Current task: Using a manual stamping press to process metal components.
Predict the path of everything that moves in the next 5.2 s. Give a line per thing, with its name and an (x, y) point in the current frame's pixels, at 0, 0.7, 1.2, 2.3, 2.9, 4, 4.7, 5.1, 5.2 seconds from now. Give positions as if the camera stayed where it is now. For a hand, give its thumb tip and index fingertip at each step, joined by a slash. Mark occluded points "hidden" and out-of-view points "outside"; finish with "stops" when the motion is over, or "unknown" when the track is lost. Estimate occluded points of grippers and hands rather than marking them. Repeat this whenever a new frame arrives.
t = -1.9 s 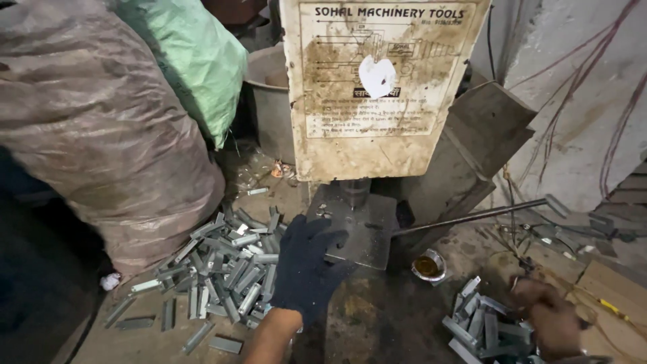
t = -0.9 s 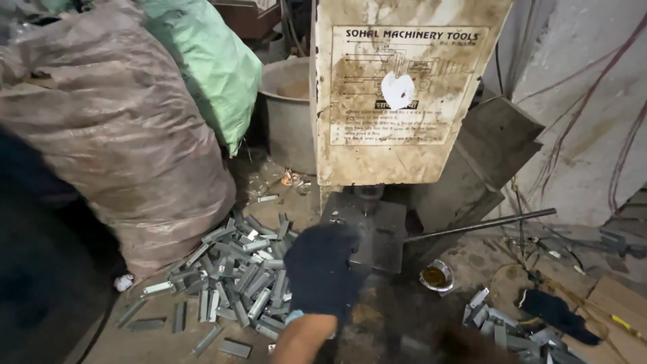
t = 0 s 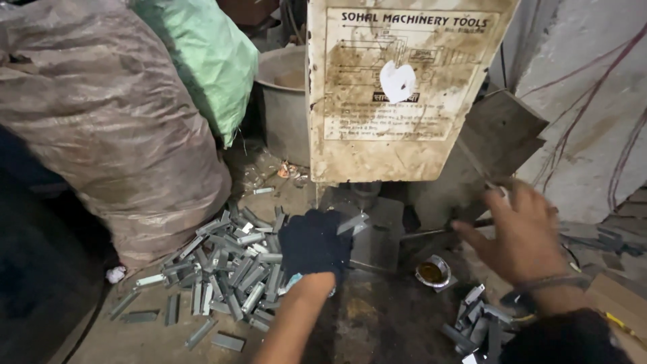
long metal press lever: (475, 224) (467, 257) (445, 263) (477, 227) (486, 228) (480, 226) (480, 226) (471, 227) (468, 227)
small metal channel pieces: (353, 223) (349, 217) (349, 210) (365, 225) (344, 215) (340, 215) (343, 215) (350, 225) (346, 224)
left hand: (350, 238)/(339, 224) (340, 216)/(340, 199) (340, 210)/(340, 194) (365, 233)/(361, 222) (329, 211)/(335, 194) (331, 217)/(335, 203) (329, 220)/(338, 195) (347, 234)/(342, 226) (339, 237)/(336, 227)
right hand: (460, 229)/(480, 196) (458, 288)/(489, 253) (452, 290)/(462, 259) (496, 246)/(511, 221) (501, 254)/(515, 220) (496, 247)/(514, 226) (495, 246)/(515, 222) stops

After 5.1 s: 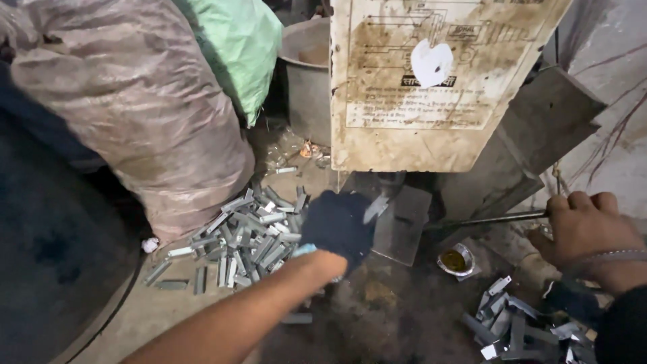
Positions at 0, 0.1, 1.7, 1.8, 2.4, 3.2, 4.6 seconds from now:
long metal press lever: (508, 217) (505, 217) (523, 209) (523, 209) (512, 218) (503, 240) (526, 213)
small metal channel pieces: (375, 209) (371, 209) hidden hidden (367, 216) (374, 202) (371, 197)
left hand: (371, 218)/(366, 210) (363, 222)/(360, 211) (389, 234)/(383, 210) (387, 233)/(382, 208) (363, 225)/(362, 203) (367, 214)/(364, 189) (361, 205)/(362, 181)

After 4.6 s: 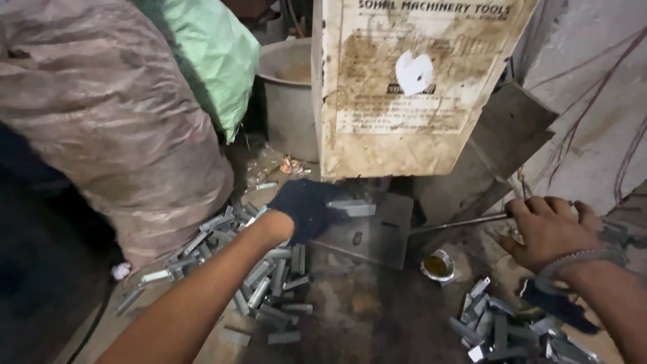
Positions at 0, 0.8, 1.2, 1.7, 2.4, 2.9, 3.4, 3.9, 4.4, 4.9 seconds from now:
small metal channel pieces: (353, 208) (357, 213) (355, 214) (362, 217) (359, 211) (359, 213) (356, 212) (363, 214) (353, 212) (355, 224)
thin oil applicator stick: hidden hidden hidden hidden (439, 244) (399, 240) (385, 237) (392, 231) (461, 239) (522, 190)
left hand: (344, 216)/(344, 194) (348, 223)/(345, 202) (350, 227)/(350, 204) (359, 234)/(351, 210) (358, 231)/(352, 203) (356, 231)/(348, 210) (354, 234)/(346, 203) (363, 233)/(355, 212) (341, 219)/(348, 200) (347, 231)/(351, 209)
right hand: (502, 242)/(518, 208) (497, 241)/(519, 215) (482, 248)/(506, 224) unknown

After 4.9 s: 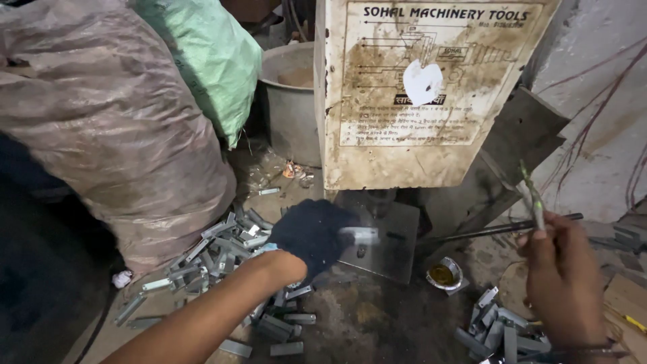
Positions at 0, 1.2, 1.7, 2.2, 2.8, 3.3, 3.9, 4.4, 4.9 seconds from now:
long metal press lever: (500, 229) (500, 229) (500, 229) (500, 229) (500, 229) (500, 229) (500, 229) (500, 229) (484, 260)
small metal channel pieces: (359, 236) (302, 223) (318, 236) (331, 241) (341, 245) (342, 246) (346, 243) (361, 228) (361, 231)
thin oil applicator stick: (534, 200) hidden hidden (481, 309) (412, 244) (404, 259) hidden hidden hidden
left hand: (350, 243)/(354, 220) (316, 224)/(311, 211) (310, 254)/(315, 223) (322, 260)/(336, 229) (320, 258)/(342, 227) (318, 265)/(347, 226) (331, 252)/(341, 225) (350, 238)/(351, 218) (351, 241)/(352, 220)

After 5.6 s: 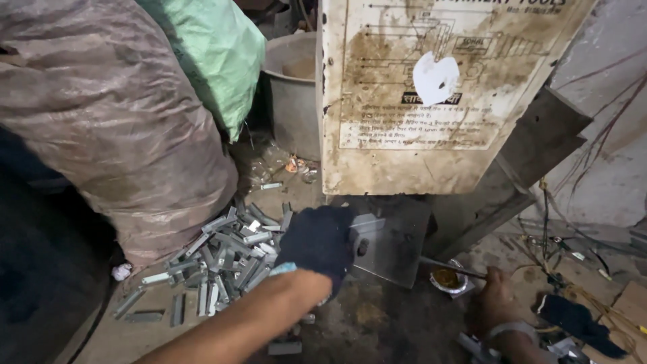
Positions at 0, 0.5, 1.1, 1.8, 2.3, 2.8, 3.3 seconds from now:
long metal press lever: (470, 273) (509, 249) (515, 242) (511, 237) (514, 239) (502, 257) (486, 264)
small metal channel pieces: (366, 223) (370, 228) (364, 226) (363, 227) (361, 242) (361, 230) (363, 223)
left hand: (351, 234)/(354, 220) (359, 247)/(359, 234) (336, 230)/(360, 211) (340, 235)/(354, 216) (352, 243)/(350, 227) (349, 237)/(350, 222) (347, 225)/(354, 209)
right hand: (476, 296)/(487, 269) (529, 277)/(535, 251) (539, 263)/(553, 235) (533, 259)/(555, 216) (526, 263)/(553, 220) (506, 288)/(536, 243) (485, 305)/(517, 256)

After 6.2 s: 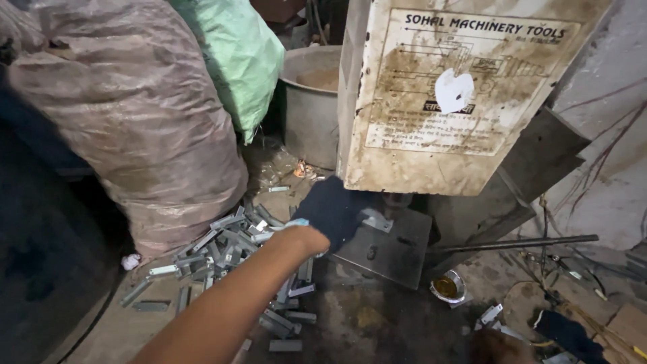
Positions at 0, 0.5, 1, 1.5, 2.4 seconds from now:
small metal channel pieces: (376, 219) (370, 239) hidden hidden hidden
small metal channel piece: hidden hidden (385, 353) (402, 336) (373, 233)
left hand: (359, 219)/(376, 204) (353, 238)/(358, 225) (281, 285)/(289, 279) (406, 359)/(414, 357) (369, 234)/(371, 215)

